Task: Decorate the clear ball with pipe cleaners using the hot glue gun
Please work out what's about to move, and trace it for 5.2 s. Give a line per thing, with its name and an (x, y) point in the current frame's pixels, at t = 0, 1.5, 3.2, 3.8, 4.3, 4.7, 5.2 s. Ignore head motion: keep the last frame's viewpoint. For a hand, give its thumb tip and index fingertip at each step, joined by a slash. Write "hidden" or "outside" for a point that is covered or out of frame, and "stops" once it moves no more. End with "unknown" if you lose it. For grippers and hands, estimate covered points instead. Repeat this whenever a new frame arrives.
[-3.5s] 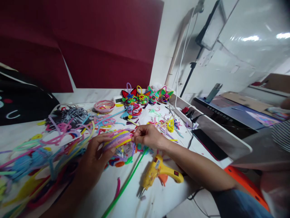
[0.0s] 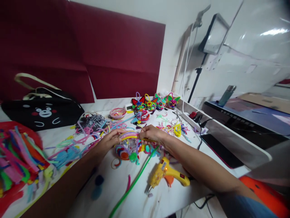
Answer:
yellow pipe cleaner: (135, 137) (135, 137) (147, 138) stops
yellow hot glue gun: (163, 170) (163, 170) (157, 177) (161, 172) (162, 170) (165, 161) (166, 161)
right hand: (136, 139)/(142, 137) (135, 139)/(142, 138) (169, 179)/(158, 173) (175, 175)/(166, 168) (176, 179)/(172, 172) (177, 173)/(175, 167) (163, 175)/(166, 165)

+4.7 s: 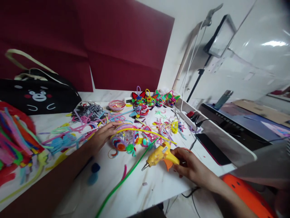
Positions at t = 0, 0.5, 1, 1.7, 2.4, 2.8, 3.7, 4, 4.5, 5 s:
yellow hot glue gun: (161, 154) (163, 154) (153, 157) (142, 154) (138, 155) (136, 158) (138, 159) (142, 159) (146, 160) (164, 155)
right hand: (172, 166)/(170, 160) (160, 165)/(162, 157) (151, 162)/(147, 159) (145, 156)/(142, 155) (143, 156)/(139, 155) (142, 155)/(140, 157) (144, 156)/(140, 153) (146, 158)/(142, 155) (150, 162)/(146, 160) (159, 166)/(160, 166)

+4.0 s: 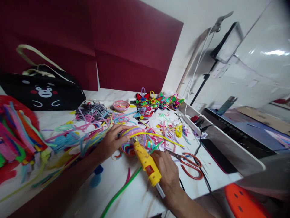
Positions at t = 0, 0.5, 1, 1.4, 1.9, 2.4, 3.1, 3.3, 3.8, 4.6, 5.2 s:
yellow hot glue gun: (147, 162) (152, 164) (170, 160) (155, 173) (153, 169) stops
left hand: (127, 135)/(131, 129) (127, 136)/(131, 129) (127, 134)/(130, 128) (127, 134)/(129, 127) (124, 132)/(126, 126) (121, 132)/(125, 124) (124, 135)/(127, 127) (124, 135)/(128, 127) (125, 136)/(127, 128) (126, 136)/(129, 128) (127, 137)/(130, 129)
right hand: (153, 161)/(149, 158) (158, 167)/(152, 164) (166, 171)/(166, 171) (160, 184)/(160, 178) (163, 157)/(160, 154) (155, 136)/(152, 133) (153, 140)/(151, 136) stops

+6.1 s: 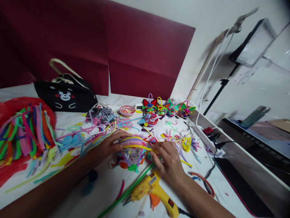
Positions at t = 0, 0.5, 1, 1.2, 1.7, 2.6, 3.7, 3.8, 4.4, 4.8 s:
left hand: (124, 145)/(131, 137) (125, 145)/(132, 138) (125, 145)/(131, 136) (125, 145)/(131, 136) (124, 144)/(131, 137) (124, 145)/(131, 137) (124, 140)/(131, 132) (125, 137)/(132, 130) (143, 145)/(144, 136) (144, 143)/(145, 138)

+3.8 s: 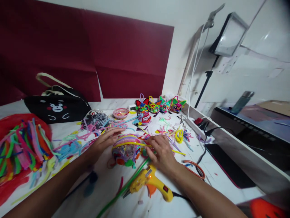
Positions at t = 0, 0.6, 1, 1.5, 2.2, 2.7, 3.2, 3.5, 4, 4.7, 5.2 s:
clear ball decorated with pipe cleaners: (127, 150) (128, 152) (126, 151) (124, 153) (121, 155) (120, 155) (119, 156) stops
yellow pipe cleaner: (145, 145) (143, 144) (142, 144) (140, 146) (134, 151) (132, 148) (131, 148) (131, 148) (128, 150) (127, 151) outside
left hand: (118, 138)/(125, 131) (136, 143)/(138, 135) (137, 141)/(139, 136) (136, 142)/(137, 138) (128, 146)/(130, 140) (129, 146)/(130, 142) (128, 147)/(128, 142) (128, 147)/(129, 142) (129, 146)/(129, 142) (126, 147)/(128, 141) (126, 147)/(128, 141)
right hand: (146, 147)/(145, 144) (142, 146)/(142, 144) (143, 146)/(143, 145) (143, 150)/(145, 152) (140, 157)/(138, 161) (135, 152)/(137, 155) (133, 149)/(134, 151) (133, 150)/(135, 154) (129, 158)/(130, 161) (129, 160)/(128, 162) (129, 160)/(127, 161)

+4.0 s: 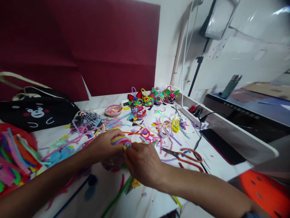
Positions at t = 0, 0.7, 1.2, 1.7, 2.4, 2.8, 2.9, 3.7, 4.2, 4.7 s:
yellow pipe cleaner: (125, 148) (124, 149) (167, 211) (164, 211) (136, 167) (125, 150) (125, 149) (123, 149) (122, 150) (130, 173)
left hand: (125, 144)/(125, 139) (122, 145)/(124, 139) (122, 145)/(124, 139) (121, 144)/(123, 138) (121, 145)/(124, 138) (122, 144)/(124, 138) (123, 144)/(124, 138) (122, 143)/(123, 138) (121, 140)/(124, 135) (117, 143)/(121, 133)
right hand: (127, 156)/(128, 158) (127, 158)/(126, 160) (127, 158)/(125, 160) (124, 159)/(124, 163) (120, 167)/(119, 168) (120, 170)/(118, 160) (120, 171)/(117, 161) (125, 171)/(121, 162) (126, 169)/(121, 155) (137, 168)/(135, 163)

